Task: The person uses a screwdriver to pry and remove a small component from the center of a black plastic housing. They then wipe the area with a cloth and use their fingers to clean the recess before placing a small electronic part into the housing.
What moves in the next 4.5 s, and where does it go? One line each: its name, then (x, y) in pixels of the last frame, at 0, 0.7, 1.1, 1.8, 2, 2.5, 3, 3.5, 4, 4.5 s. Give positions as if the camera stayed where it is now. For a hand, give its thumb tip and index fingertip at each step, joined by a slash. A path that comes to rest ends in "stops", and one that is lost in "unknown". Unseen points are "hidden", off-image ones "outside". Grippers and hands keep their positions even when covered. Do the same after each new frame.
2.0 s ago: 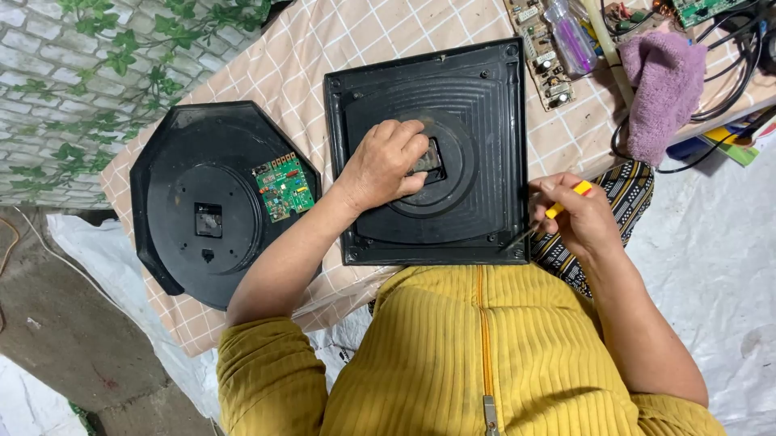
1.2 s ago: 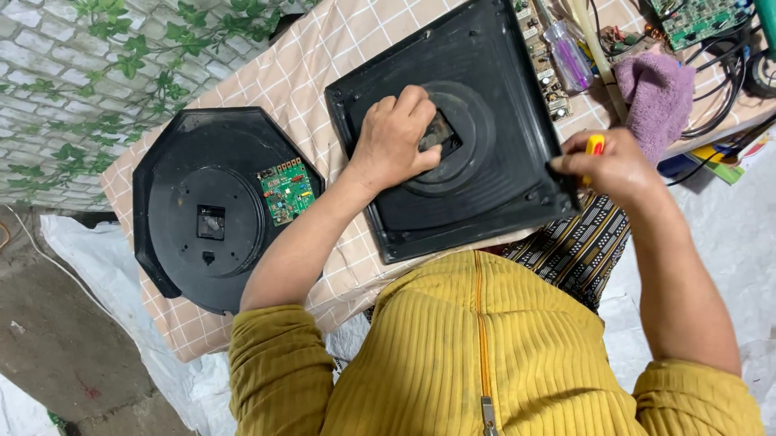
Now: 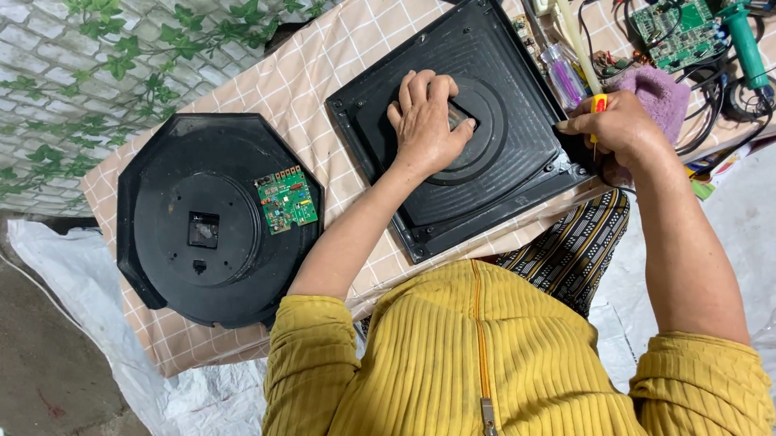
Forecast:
square black plastic housing: (458, 126) (461, 125) (460, 126) (457, 126) (456, 125) (453, 126) (451, 129) (424, 150) (384, 187) (386, 192)
yellow-handled screwdriver: (597, 119) (596, 120) (596, 118) (598, 118) (599, 118) (595, 121) (594, 129) (589, 149) (532, 167) (522, 175)
left hand: (471, 126)/(453, 99) (467, 127)/(459, 91) (464, 129)/(461, 90) (462, 137)/(464, 85) (439, 127)/(423, 67) (359, 161)/(338, 135) (349, 162)/(352, 157) (330, 197)/(327, 164) (348, 257)/(297, 201) (382, 288)/(314, 202)
right hand: (563, 127)/(574, 116) (565, 129)/(579, 111) (564, 127)/(578, 114) (564, 127)/(574, 113) (565, 127)/(576, 113) (556, 126)/(573, 127) (557, 141)/(571, 140) (545, 162)/(556, 162) (504, 181)/(498, 172) (493, 187)/(486, 175)

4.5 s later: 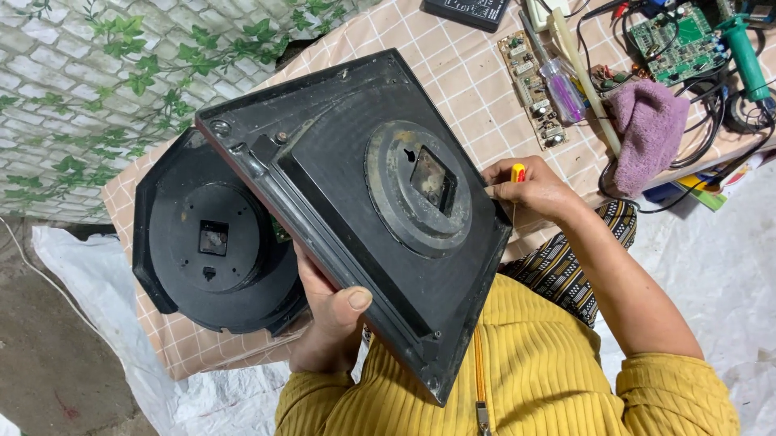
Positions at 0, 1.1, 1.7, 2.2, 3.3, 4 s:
yellow-handled screwdriver: (518, 184) (554, 240) (517, 215) (518, 208) (484, 244) (512, 245)
left hand: (374, 293)/(310, 210) (377, 323)/(312, 228) (404, 316)/(310, 219) (396, 309)/(307, 216) (392, 302)/(305, 213) (389, 301)/(305, 220)
right hand: (489, 196)/(483, 184) (541, 266)/(526, 225) (497, 223)/(495, 212) (500, 216)/(494, 207) (457, 260)/(461, 246) (490, 257)/(491, 244)

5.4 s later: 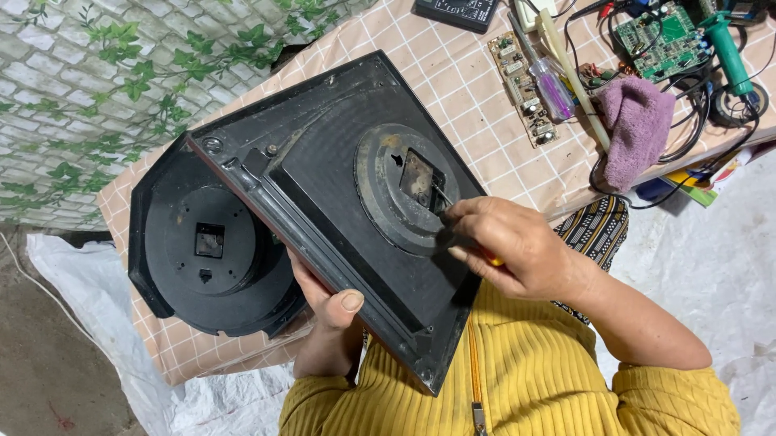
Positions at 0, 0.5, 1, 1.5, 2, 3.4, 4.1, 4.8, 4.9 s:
square black plastic housing: (366, 200) (368, 197) (375, 196) (382, 190) (380, 191) (409, 153) (402, 145) stops
yellow-handled screwdriver: (478, 242) (493, 235) (520, 223) (514, 213) (551, 213) (490, 226) (463, 197) (451, 192) (451, 191)
left hand: (374, 290)/(295, 217) (374, 300)/(295, 223) (388, 310)/(304, 222) (390, 316)/(318, 221) (365, 304)/(311, 223) (322, 211)/(307, 186) (320, 182)/(312, 160) stops
right hand: (451, 253)/(454, 237) (472, 249)/(472, 231) (518, 241)/(518, 214) (508, 222)/(507, 201) (565, 221)/(554, 204) (484, 238)/(475, 226) (453, 205)/(448, 198) (442, 201)/(435, 196) (441, 198)/(437, 193)

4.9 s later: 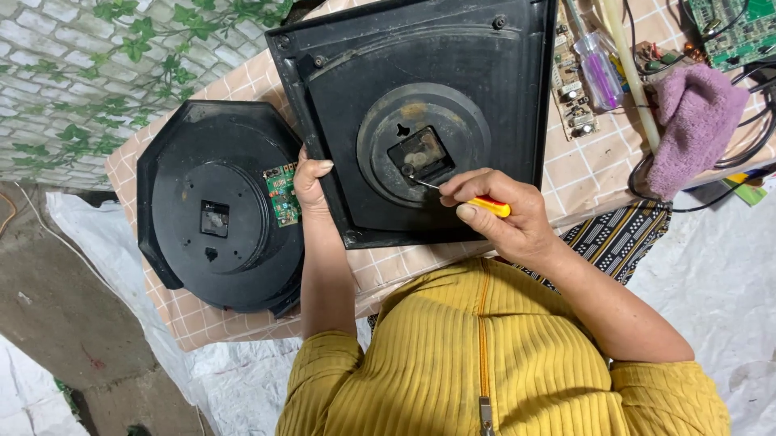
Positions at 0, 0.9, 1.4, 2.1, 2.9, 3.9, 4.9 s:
square black plastic housing: (416, 133) (421, 129) (424, 127) (427, 127) (434, 124) stops
yellow-handled screwdriver: (470, 201) (483, 166) (483, 154) (474, 155) (480, 140) (471, 132) (468, 163)
left hand: (330, 167)/(322, 140) (337, 159)/(330, 129) (333, 136)/(333, 116) (358, 136)/(337, 118) (409, 154)/(397, 96) (401, 147)/(399, 100) (399, 153)/(401, 98)
right hand: (459, 208)/(454, 201) (492, 153)/(479, 160) (488, 141)/(478, 149) (475, 145)/(465, 147) (473, 127)/(473, 138) (468, 137)/(472, 134) (467, 166)/(457, 157)

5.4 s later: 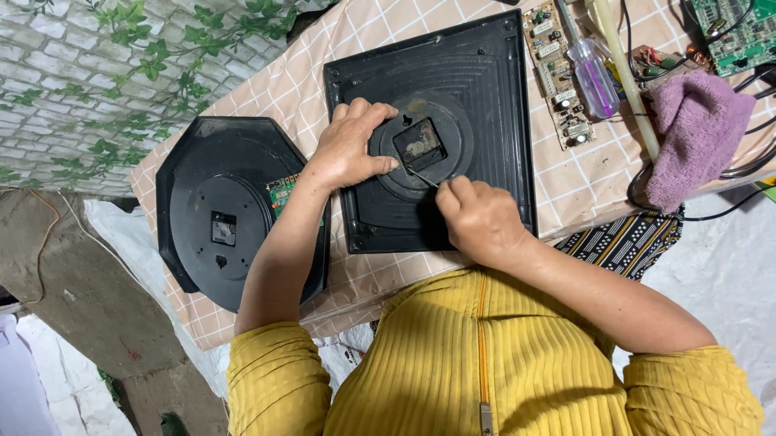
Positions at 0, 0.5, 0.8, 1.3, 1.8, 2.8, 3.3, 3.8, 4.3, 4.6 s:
yellow-handled screwdriver: (451, 194) (452, 192) (447, 196) (463, 183) (460, 175) (467, 179) (493, 167) (519, 155) (545, 142) (545, 142)
left hand: (395, 170)/(394, 115) (394, 170)/(394, 114) (394, 169)/(395, 113) (392, 169)/(394, 112) (395, 170)/(395, 113) (394, 167)/(393, 114) (425, 154)/(394, 113) (432, 154)/(395, 113) (427, 174)/(396, 121) (425, 173)/(394, 123)
right hand: (458, 205)/(446, 190) (450, 199)/(447, 194) (451, 207)/(442, 195) (453, 184)/(454, 186) (454, 174)/(456, 181) (457, 179)/(459, 180) (550, 147)/(549, 122) (533, 152)/(544, 146) outside outside

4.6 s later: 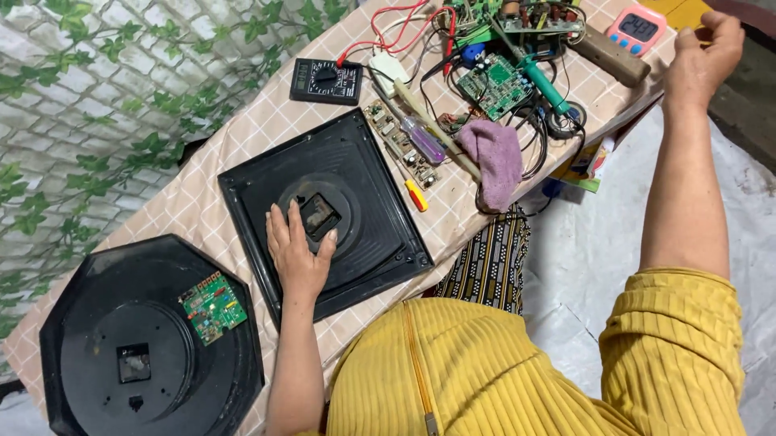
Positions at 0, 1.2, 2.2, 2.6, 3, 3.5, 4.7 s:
black tape roll: (564, 120) (573, 116) (596, 106) (539, 138) (587, 102) (572, 107) (572, 107)
large circuit board with transformer and coils: (536, 21) (536, 21) (536, 21) (536, 21) (536, 21) (541, 21) (518, 24)
left hand: (331, 234)/(294, 203) (338, 233)/(300, 202) (337, 232)/(300, 201) (331, 240)/(297, 213) (346, 276)/(323, 249) (323, 297)/(303, 273) (321, 295)/(304, 274)
right hand: (690, 27)/(703, 15) (563, 144)/(578, 102) (591, 101)/(599, 84) (556, 127)/(564, 112) (598, 95)/(608, 86) (594, 39)/(608, 33) (551, 29)/(563, 23)

